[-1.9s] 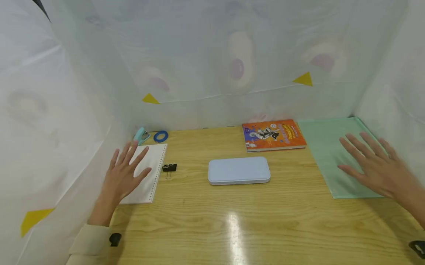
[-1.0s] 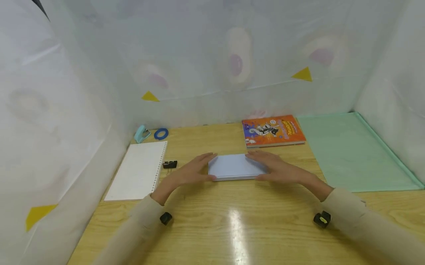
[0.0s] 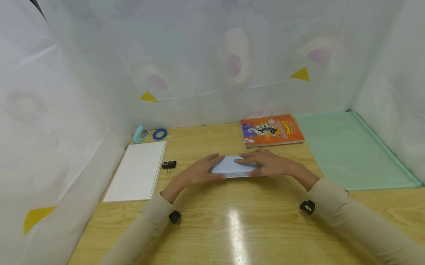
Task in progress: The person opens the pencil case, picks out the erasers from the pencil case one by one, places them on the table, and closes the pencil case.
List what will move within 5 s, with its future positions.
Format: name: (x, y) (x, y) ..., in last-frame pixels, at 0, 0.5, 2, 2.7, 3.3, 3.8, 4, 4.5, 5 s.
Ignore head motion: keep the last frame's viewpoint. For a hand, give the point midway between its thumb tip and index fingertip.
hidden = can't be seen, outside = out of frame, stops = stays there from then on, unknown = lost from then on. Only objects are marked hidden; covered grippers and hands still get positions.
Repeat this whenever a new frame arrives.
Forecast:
right hand: (244, 168) (243, 164) (242, 161) (266, 147) (268, 151) (270, 155) (265, 160) (261, 162) (262, 164)

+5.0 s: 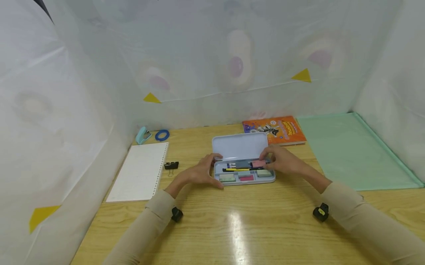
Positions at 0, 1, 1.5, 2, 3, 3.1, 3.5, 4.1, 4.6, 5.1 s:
light pink eraser: (259, 163) (280, 148) (280, 152) stops
dark gray-blue eraser: (243, 163) (243, 163) (243, 163) (243, 163) (242, 164) (242, 164) (242, 164) (263, 154) (284, 143) (297, 149)
right hand: (264, 164) (285, 146) (286, 149) (287, 148) (247, 163) (247, 164) (246, 166) (267, 150) (291, 139) (303, 144)

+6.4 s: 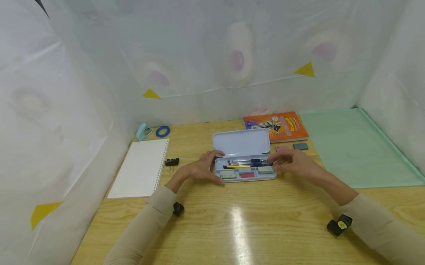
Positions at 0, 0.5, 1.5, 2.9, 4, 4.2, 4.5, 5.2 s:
pale green eraser: (265, 169) (265, 169) (284, 150) (285, 155) stops
right hand: (274, 163) (269, 170) (289, 151) (297, 151) (270, 174) (270, 175) (271, 172) (267, 173)

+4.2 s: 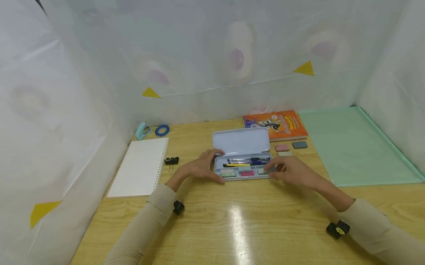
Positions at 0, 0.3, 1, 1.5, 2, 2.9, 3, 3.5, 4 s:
pale green eraser: (263, 170) (264, 171) (263, 171) (267, 169) (280, 158) (301, 152) stops
right hand: (270, 173) (270, 170) (267, 172) (269, 165) (283, 154) (306, 149) (308, 149) (313, 149) (281, 158)

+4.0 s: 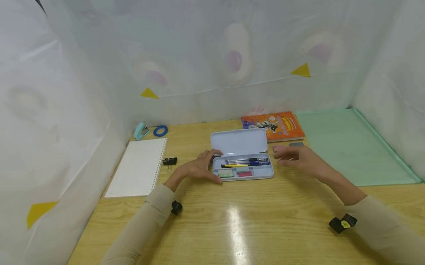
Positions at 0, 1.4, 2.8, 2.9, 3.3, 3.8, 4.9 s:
light blue eraser: (242, 169) (243, 171) (280, 156) (281, 159) (283, 160) stops
right hand: (279, 159) (247, 173) (285, 154) (287, 156) (289, 159) (294, 157) (250, 172)

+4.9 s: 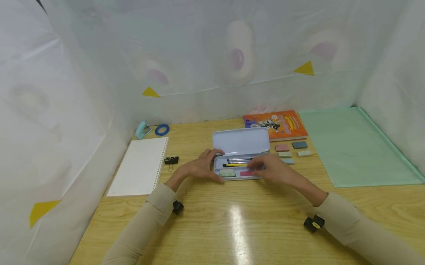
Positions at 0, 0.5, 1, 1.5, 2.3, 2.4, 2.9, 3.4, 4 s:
hot pink eraser: (247, 174) (246, 173) (247, 172) (256, 162) (295, 152) (299, 154) (304, 159) stops
right hand: (252, 172) (248, 173) (248, 170) (260, 159) (300, 151) (305, 152) (310, 156) (312, 154) (255, 167)

